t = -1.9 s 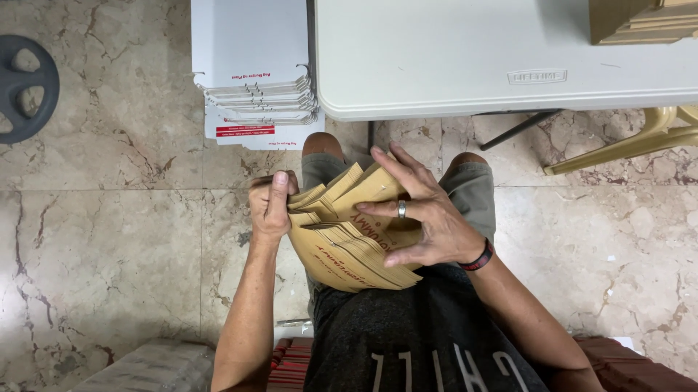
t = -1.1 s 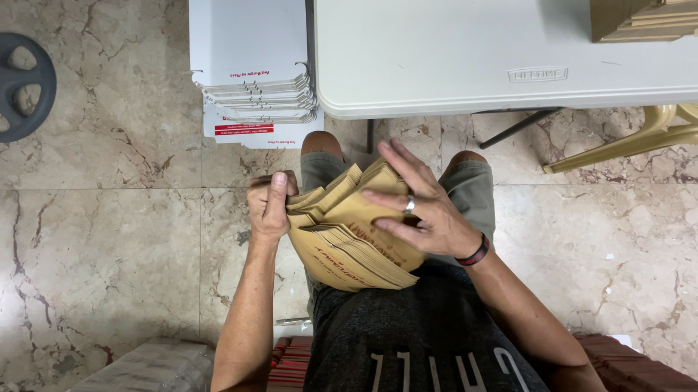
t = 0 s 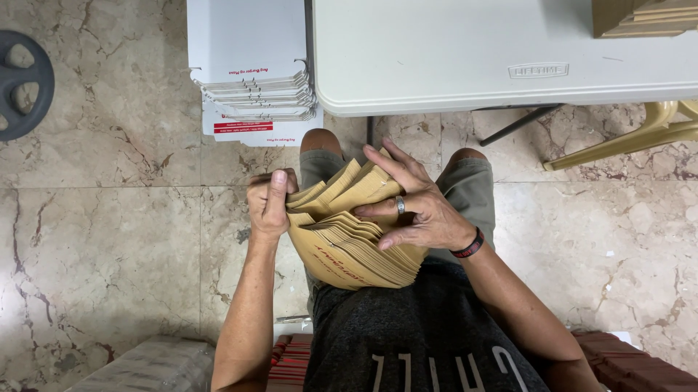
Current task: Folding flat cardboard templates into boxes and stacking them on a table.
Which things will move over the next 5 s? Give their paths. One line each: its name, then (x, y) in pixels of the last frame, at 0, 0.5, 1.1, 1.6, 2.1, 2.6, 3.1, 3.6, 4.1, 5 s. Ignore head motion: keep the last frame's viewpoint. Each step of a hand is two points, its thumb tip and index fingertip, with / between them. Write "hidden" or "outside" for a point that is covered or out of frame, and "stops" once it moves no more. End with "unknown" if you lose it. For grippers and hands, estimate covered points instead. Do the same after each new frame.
right hand: (375, 249)/(357, 213) (376, 260)/(353, 216) (370, 220)/(356, 196) (368, 255)/(354, 211) (371, 252)/(355, 210) (367, 258)/(351, 211) (367, 252)/(353, 208) (363, 268)/(347, 219) (363, 260)/(349, 216) (359, 263)/(345, 215)

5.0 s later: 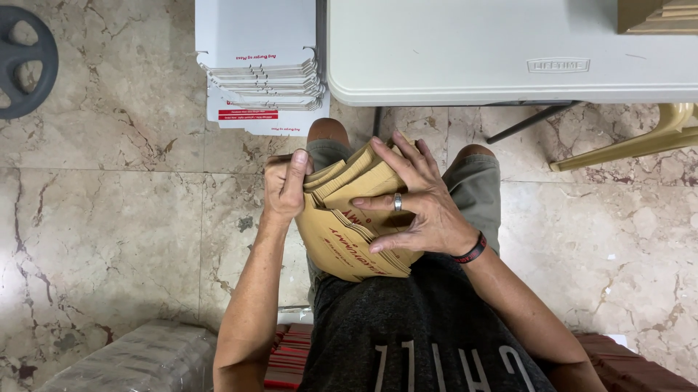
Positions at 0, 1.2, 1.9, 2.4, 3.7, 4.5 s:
bundle of brown cardboard box templates: (356, 217) (368, 171) (408, 78) (452, 56) (433, 29) (433, 29)
left hand: (301, 152)/(308, 186) (359, 49)/(326, 110) outside outside outside outside
right hand: (367, 255)/(355, 205) (430, 179)/(505, 94) (502, 2)/outside outside outside outside

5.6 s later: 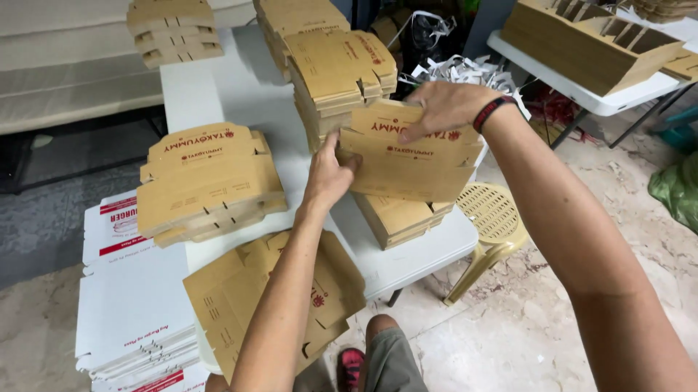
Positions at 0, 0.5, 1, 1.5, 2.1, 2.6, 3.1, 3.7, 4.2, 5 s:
second bundle of brown cardboard box templates: (409, 152) (404, 156) (388, 222) (351, 302) (328, 374) outside outside outside outside outside
left hand: (361, 158)/(346, 125) (352, 177)/(341, 150) (239, 273)/(282, 194) (306, 348)/outside outside outside outside outside outside outside
right hand: (398, 141)/(410, 115) (408, 147)/(441, 123) (457, 216)/(435, 210) (367, 321)/(380, 316) (383, 363)/(372, 348) (370, 365)/(372, 345) (296, 365)/(285, 311) outside outside outside

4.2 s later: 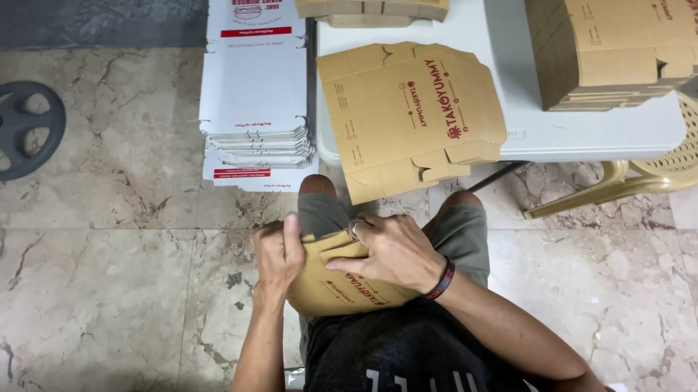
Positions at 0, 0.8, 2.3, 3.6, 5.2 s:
second bundle of brown cardboard box templates: (347, 274) (349, 278) (351, 270) (348, 269) (325, 268)
left hand: (290, 219)/(296, 256) (264, 223)/(283, 257) (272, 222)/(287, 256) (273, 221)/(284, 254) (276, 258)/(278, 232)
right hand: (330, 266)/(354, 238) (390, 285)/(391, 285) (378, 294)/(361, 257) (372, 290)/(358, 255) (415, 325)/(417, 318)

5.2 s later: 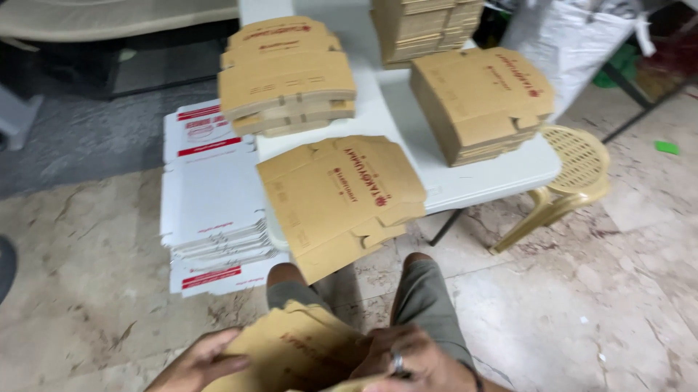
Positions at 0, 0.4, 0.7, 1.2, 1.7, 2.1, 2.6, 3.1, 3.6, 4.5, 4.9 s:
bundle of brown cardboard box templates: (341, 201) (341, 201) (341, 201) (341, 201) (352, 205) (342, 231) (304, 204) (323, 160) (332, 164) (328, 157) (276, 8)
second bundle of brown cardboard box templates: (292, 354) (264, 311) (316, 205) (363, 200) (359, 200) hidden hidden hidden hidden hidden hidden
small batch of brown cardboard box templates: (354, 384) (506, 127) (488, 69) (489, 91) stops
left hand: (247, 356)/(248, 328) (191, 291)/(211, 269) (264, 144)/(287, 125) (350, 144)/(353, 130) (270, 306)/(285, 268) (317, 270)/(312, 255) (279, 236)/(249, 210) (281, 184)/(245, 139) (293, 190)/(228, 143) (281, 180)/(232, 150) outside/(215, 2)
right hand: (368, 386)/(375, 379) (576, 78)/(584, 84) (541, 34)/(538, 35) (432, 133)/(443, 112) (354, 160)/(351, 121) (355, 195)/(364, 155) (371, 181)/(375, 123) (381, 158)/(402, 104) (393, 148)/(416, 69) (401, 123)/(404, 98) outside

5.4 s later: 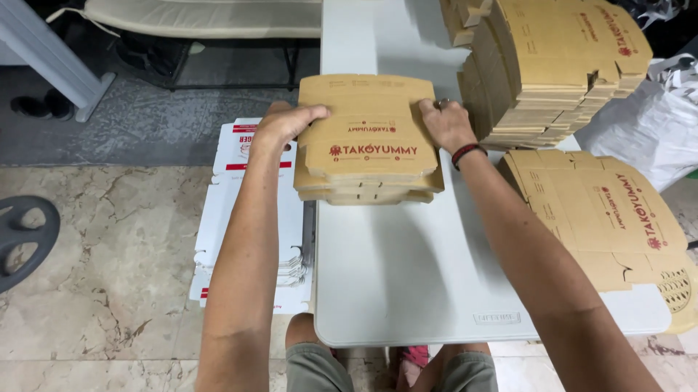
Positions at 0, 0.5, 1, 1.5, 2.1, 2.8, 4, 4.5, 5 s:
bundle of brown cardboard box templates: (368, 125) (357, 144) (368, 134) hidden hidden hidden hidden hidden hidden
tall stack of brown cardboard box templates: (368, 180) (368, 180) (368, 180) (368, 180) (368, 180) (366, 129) (373, 195) (364, 136) (354, 1)
left hand: (329, 116)/(316, 123) (377, 66)/(346, 99) (396, 74)/(364, 101) (319, 19)/(305, 42) (266, 127)/(269, 122) (333, 187)/(295, 133) (305, 161)/(309, 160) (304, 118)/(310, 119) (304, 46)/(312, 49)
right hand: (427, 103)/(429, 124) (402, 226)/(391, 228) (378, 193)/(365, 202) (428, 225)/(415, 232) (467, 119)/(461, 143) (426, 128)/(442, 127) (436, 236)/(434, 232) (430, 166)/(422, 164) (406, 34)/(398, 44)

